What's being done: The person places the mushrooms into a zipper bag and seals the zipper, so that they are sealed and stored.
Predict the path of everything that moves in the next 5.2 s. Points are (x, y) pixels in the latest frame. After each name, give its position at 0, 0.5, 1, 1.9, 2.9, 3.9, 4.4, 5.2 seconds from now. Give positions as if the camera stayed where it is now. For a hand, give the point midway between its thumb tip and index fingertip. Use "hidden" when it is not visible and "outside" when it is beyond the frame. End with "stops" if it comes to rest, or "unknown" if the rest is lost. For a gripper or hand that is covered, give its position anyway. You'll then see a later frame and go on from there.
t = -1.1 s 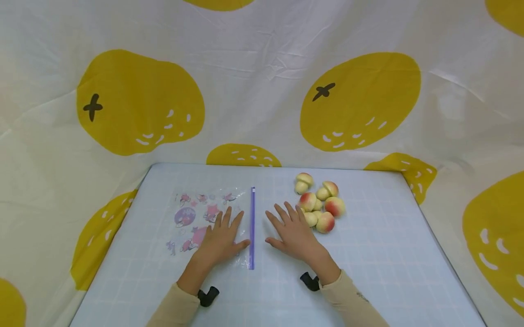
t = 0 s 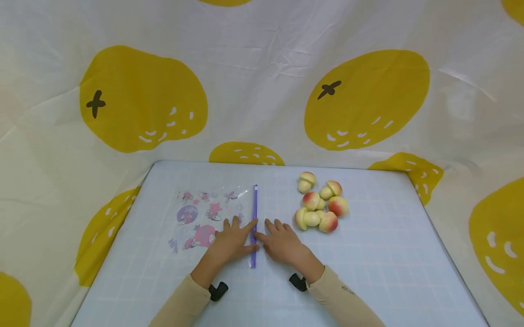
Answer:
left hand: (256, 235) (247, 235) (237, 230) (243, 234) stops
right hand: (258, 243) (257, 242) (258, 242) (258, 242) (258, 241) (266, 232) (298, 213) (338, 181)

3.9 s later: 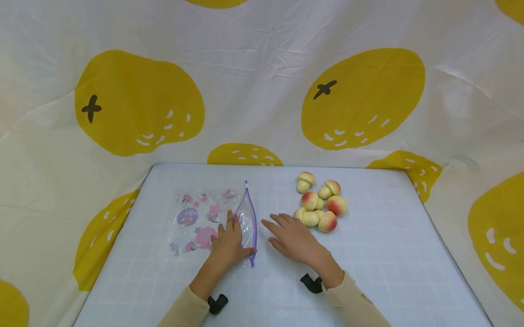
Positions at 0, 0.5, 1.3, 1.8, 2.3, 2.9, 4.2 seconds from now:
cream toy mushroom with red-tipped cap: (330, 189) (330, 189) (330, 189) (330, 189) (329, 188) (329, 188) (296, 194)
right hand: (265, 233) (296, 213) (336, 180) (338, 178) (334, 182) (335, 181) (301, 191)

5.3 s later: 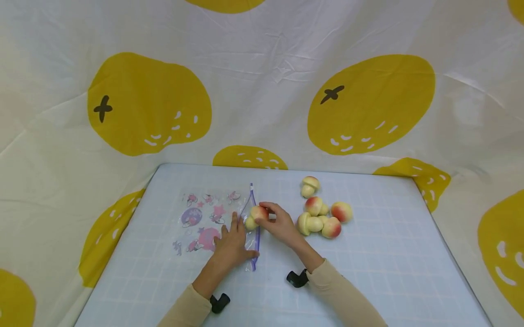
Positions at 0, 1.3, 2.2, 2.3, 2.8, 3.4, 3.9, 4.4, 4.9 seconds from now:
cream toy mushroom with red-tipped cap: (256, 217) (235, 206) (217, 201) stops
right hand: (257, 213) (245, 212) (234, 210) (237, 213) (257, 215) (282, 214) (318, 207) (338, 201) (347, 197)

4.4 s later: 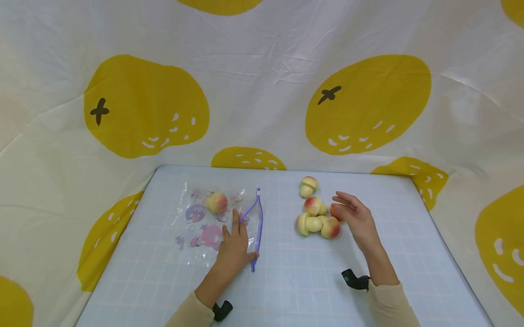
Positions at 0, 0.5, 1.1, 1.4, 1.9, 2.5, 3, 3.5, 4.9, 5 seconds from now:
cream toy mushroom with red-tipped cap: (340, 212) (340, 212) (338, 210) (338, 210) (338, 209) (340, 206) (334, 201) (313, 204) (259, 222) (257, 222)
right hand: (337, 201) (345, 197) (346, 203) (344, 205) (343, 206) (345, 203) (338, 200) (317, 202) (258, 221) (257, 222)

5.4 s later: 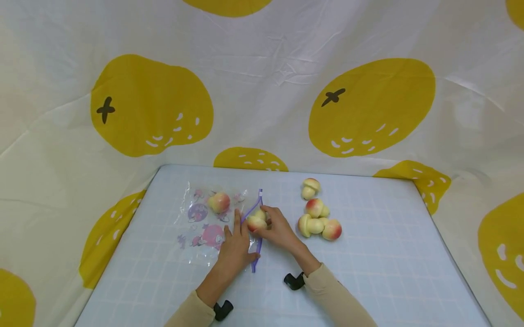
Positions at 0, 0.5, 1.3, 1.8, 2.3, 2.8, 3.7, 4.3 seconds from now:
cream toy mushroom with red-tipped cap: (257, 221) (256, 219) (231, 210) (223, 205) (218, 204) stops
right hand: (256, 220) (257, 219) (246, 216) (234, 211) (232, 211) (251, 218) (279, 220) (308, 215)

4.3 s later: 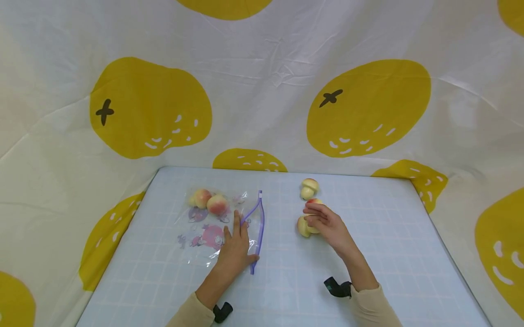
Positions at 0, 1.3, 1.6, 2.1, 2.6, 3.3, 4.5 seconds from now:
cream toy mushroom with red-tipped cap: (331, 229) (331, 229) (331, 229) (331, 229) (332, 227) (337, 221) (278, 216)
right hand: (307, 214) (334, 223) (332, 225) (332, 226) (335, 224) (339, 219) (279, 215)

